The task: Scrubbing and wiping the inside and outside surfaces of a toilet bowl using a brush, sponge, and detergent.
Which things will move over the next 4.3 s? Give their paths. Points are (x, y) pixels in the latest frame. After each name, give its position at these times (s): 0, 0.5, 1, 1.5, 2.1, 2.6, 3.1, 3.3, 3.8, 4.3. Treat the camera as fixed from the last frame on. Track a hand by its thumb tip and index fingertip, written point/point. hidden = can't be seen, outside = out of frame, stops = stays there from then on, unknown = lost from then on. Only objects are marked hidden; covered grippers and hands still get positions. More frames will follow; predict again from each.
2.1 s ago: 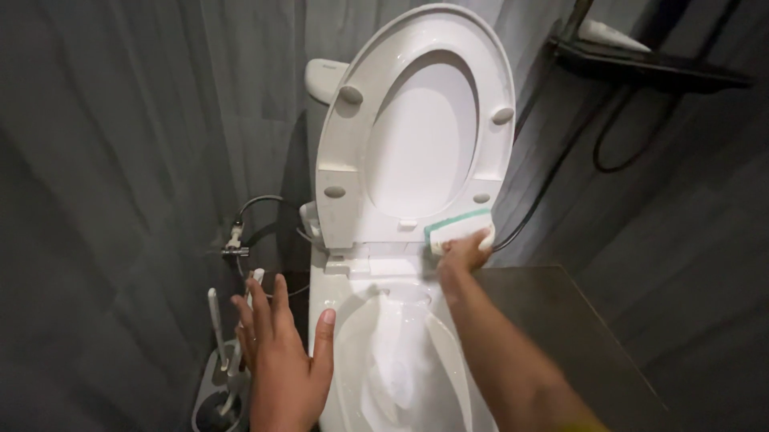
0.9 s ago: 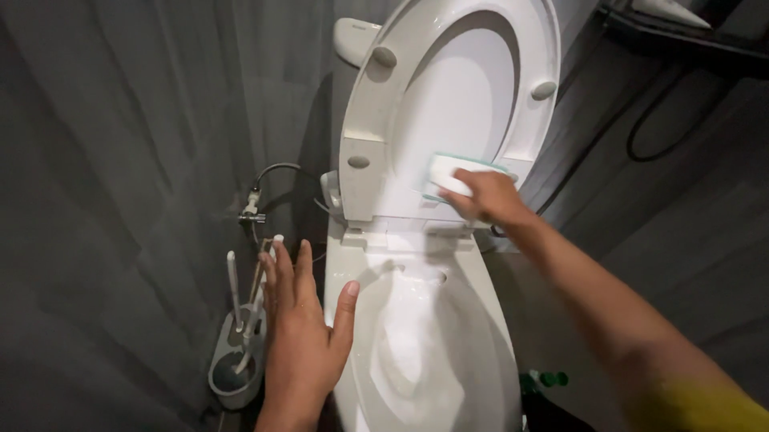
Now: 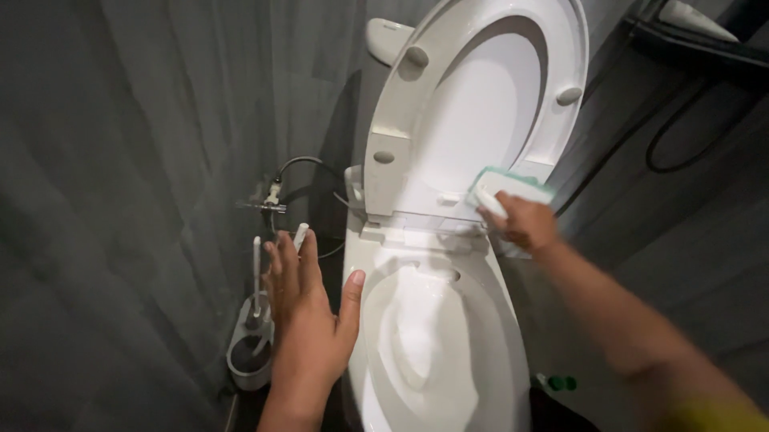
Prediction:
white and green scrubbing sponge with handle: (509, 196) (451, 220) (371, 210) (490, 220) (467, 247) (465, 243) (384, 233) (438, 241) (399, 248) (359, 245)
right hand: (485, 213)/(501, 206) (436, 249)/(441, 238) (364, 234)/(362, 216) (482, 231)/(500, 226) (451, 251)/(465, 240) (457, 252)/(473, 242) (379, 243)/(379, 232) (420, 252)/(426, 240) (381, 247)/(395, 241) (346, 251)/(358, 237)

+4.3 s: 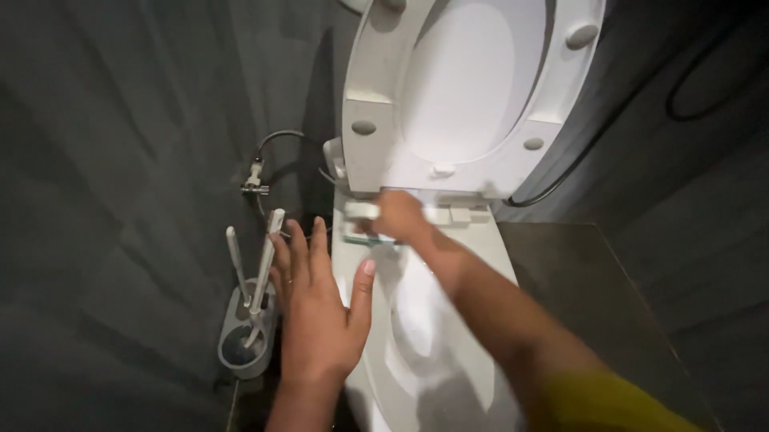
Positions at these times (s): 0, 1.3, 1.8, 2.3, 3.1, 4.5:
white and green scrubbing sponge with handle: (370, 223) (522, 245) (549, 237) (582, 248) (498, 266) (364, 196)
white toilet seat ring: (471, 72) (471, 72) (488, 62) (488, 282) (462, 330) (462, 330)
left hand: (368, 263)/(314, 221) (416, 58)/outside outside (380, 331)/(353, 299) (415, 386)/(417, 336) (311, 272)/(285, 241)
right hand: (357, 230)/(370, 214) (517, 230)/(528, 224) (555, 215)/(552, 230) (580, 217)/(574, 212) (501, 267)/(496, 251) (346, 184)/(360, 181)

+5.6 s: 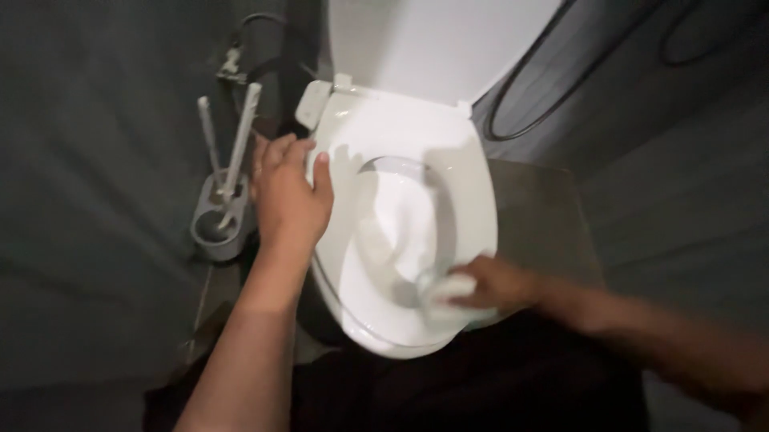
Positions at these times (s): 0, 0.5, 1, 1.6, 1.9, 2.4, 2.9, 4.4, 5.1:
white and green scrubbing sponge with handle: (454, 299) (490, 197) outside outside outside outside outside (492, 94) outside
left hand: (323, 159)/(312, 143) (382, 190)/(370, 166) (379, 196)/(365, 166) (367, 194)/(354, 164) (394, 179)/(363, 130) (402, 152)/(370, 87) outside outside outside
right hand: (450, 303)/(451, 284) (482, 190)/(487, 194) outside outside outside outside outside (473, 125)/(479, 98) outside

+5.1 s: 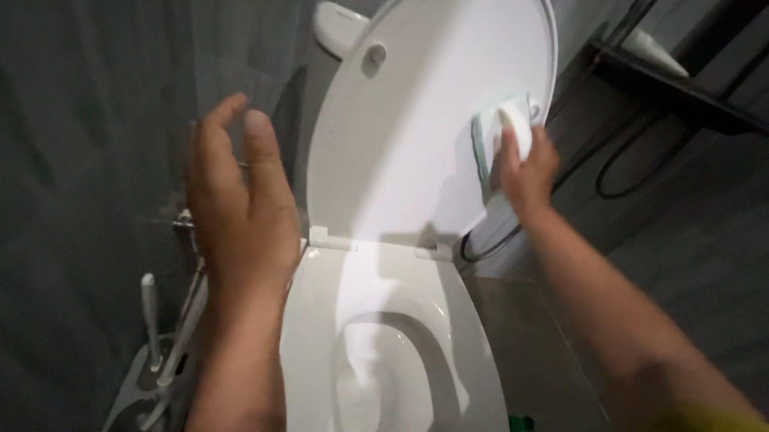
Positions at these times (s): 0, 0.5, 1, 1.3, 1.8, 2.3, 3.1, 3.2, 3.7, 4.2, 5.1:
white and green scrubbing sponge with handle: (503, 144) (470, 205) (448, 125) (514, 85) (419, 56) (352, 196) (355, 283) (416, 259) (455, 319) (491, 364) (455, 329)
white toilet lid: (430, 120) (430, 120) (430, 120) (430, 120) (430, 120) (430, 120) (430, 120) (430, 120) (430, 120) (436, 120) (393, 386)
left hand: (260, 122)/(240, 102) (259, 122)/(236, 96) (250, 127)/(232, 109) (238, 125)/(224, 106) (219, 120)/(208, 103) (202, 111)/(200, 85) (293, 116)/(268, 93) (301, 122)/(277, 100) (341, 126)/(289, 91) (226, 34)/(295, 97) outside
right hand: (506, 130)/(516, 133) (473, 198)/(482, 194) (425, 156)/(436, 130) (517, 50)/(530, 54) (406, 27)/(427, 15) (332, 224)/(335, 214) (352, 271)/(360, 252) (402, 254)/(420, 246) (454, 310)/(466, 291) (487, 346)/(482, 338) (430, 335)/(444, 328)

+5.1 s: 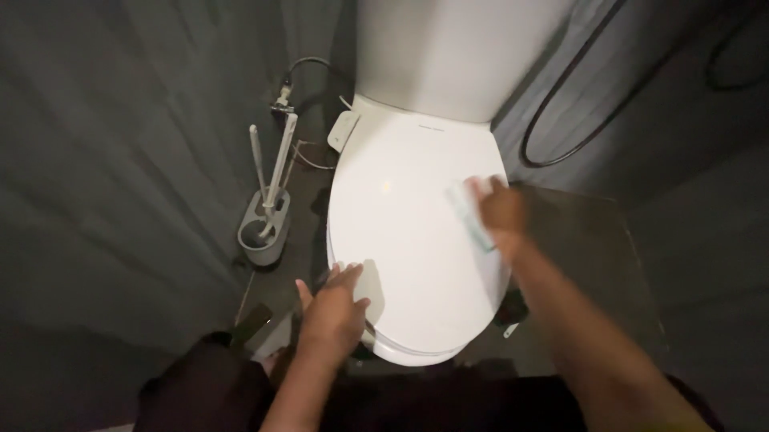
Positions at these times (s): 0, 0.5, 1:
white and green scrubbing sponge with handle: (473, 214) (467, 174) (442, 151)
left hand: (364, 301)/(360, 265) (330, 250)/(314, 229) (324, 242)/(306, 222)
right hand: (449, 213)/(466, 215) (466, 146)/(480, 159) (448, 144)/(439, 122)

